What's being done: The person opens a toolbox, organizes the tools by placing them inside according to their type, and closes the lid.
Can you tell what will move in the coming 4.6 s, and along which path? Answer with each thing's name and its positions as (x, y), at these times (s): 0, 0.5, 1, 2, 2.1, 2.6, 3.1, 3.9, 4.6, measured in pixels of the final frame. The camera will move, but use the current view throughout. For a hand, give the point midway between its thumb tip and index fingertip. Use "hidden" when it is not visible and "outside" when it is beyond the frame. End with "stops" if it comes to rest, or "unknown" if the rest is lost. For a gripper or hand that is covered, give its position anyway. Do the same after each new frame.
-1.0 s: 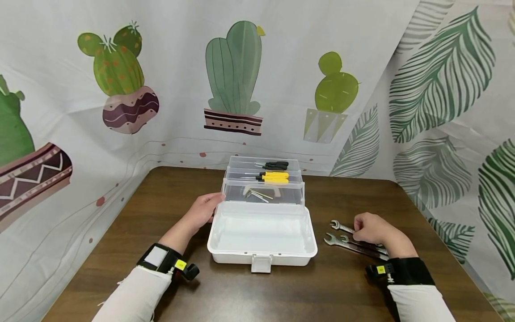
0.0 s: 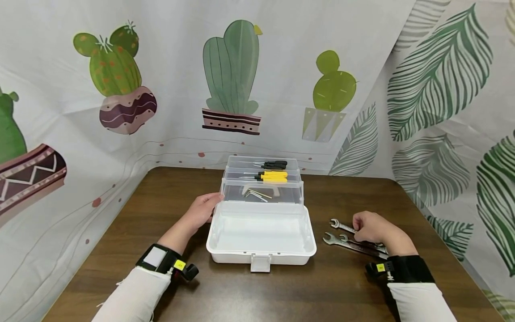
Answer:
small silver wrench: (353, 231) (353, 230) (353, 230) (352, 225) (351, 223) (345, 218) (337, 218) (327, 220) (315, 223)
right hand: (355, 233) (354, 232) (354, 232) (352, 228) (351, 226) (346, 220) (339, 222) (329, 223) (317, 226)

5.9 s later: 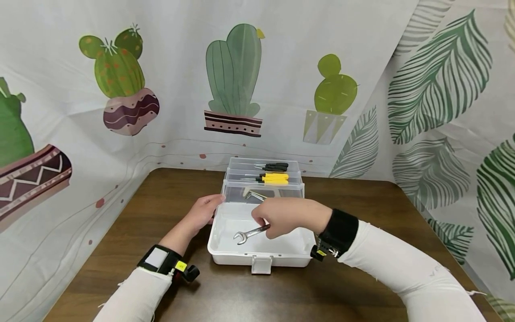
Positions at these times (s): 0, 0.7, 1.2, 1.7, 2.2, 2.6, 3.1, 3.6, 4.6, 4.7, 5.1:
small silver wrench: (259, 230) (253, 235) (252, 243) (252, 245) (252, 244) (247, 243) (246, 243) (243, 245) stops
right hand: (264, 229) (259, 235) (256, 241) (256, 242) (253, 244) (249, 241) (247, 241) (242, 242) stops

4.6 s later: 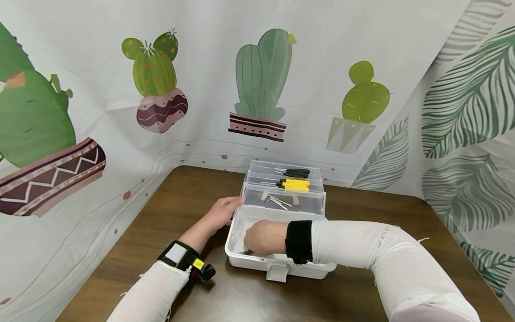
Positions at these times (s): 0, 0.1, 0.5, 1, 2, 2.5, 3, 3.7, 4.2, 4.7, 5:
small silver wrench: (257, 247) (257, 246) (258, 247) (268, 245) stops
medium silver wrench: hidden hidden hidden hidden (387, 265) (389, 261) (390, 260) (394, 259) (393, 255) (390, 250) (388, 248)
right hand: (256, 247) (256, 247) (256, 245) (275, 232) (376, 256) (379, 257) (381, 257) (385, 256) (381, 250) (378, 244) (376, 241)

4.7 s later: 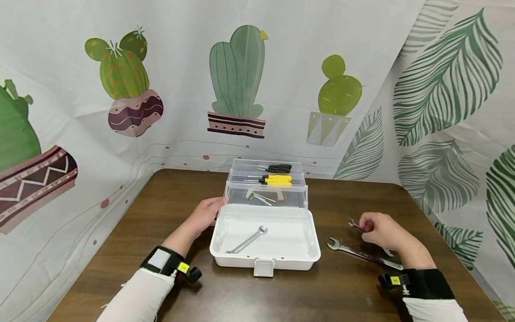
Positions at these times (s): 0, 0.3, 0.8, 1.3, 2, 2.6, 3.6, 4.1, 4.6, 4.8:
medium silver wrench: (370, 237) (368, 235) (349, 221) (305, 206) (272, 226) (260, 240) (260, 246) stops
right hand: (359, 232) (356, 230) (337, 217) (294, 205) (259, 227) (251, 242) (251, 247) stops

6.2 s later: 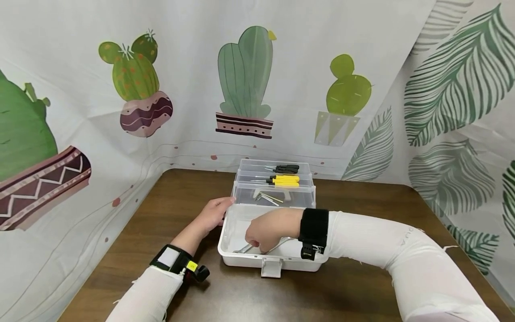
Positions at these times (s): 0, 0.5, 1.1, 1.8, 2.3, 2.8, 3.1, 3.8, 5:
right hand: (259, 246) (274, 239) (334, 233) (356, 247) (356, 250) (356, 249) (356, 249) (358, 247) (352, 242)

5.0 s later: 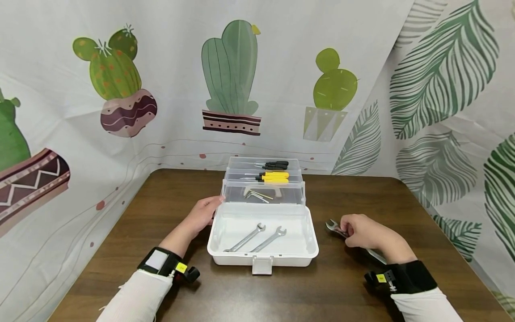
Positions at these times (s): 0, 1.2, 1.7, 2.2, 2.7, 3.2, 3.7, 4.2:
large silver wrench: (360, 245) (360, 241) (361, 236) (356, 235) (338, 226) (299, 215) (263, 225) (250, 234)
right hand: (342, 237) (341, 231) (342, 226) (336, 226) (319, 220) (279, 212) (243, 224) (233, 236)

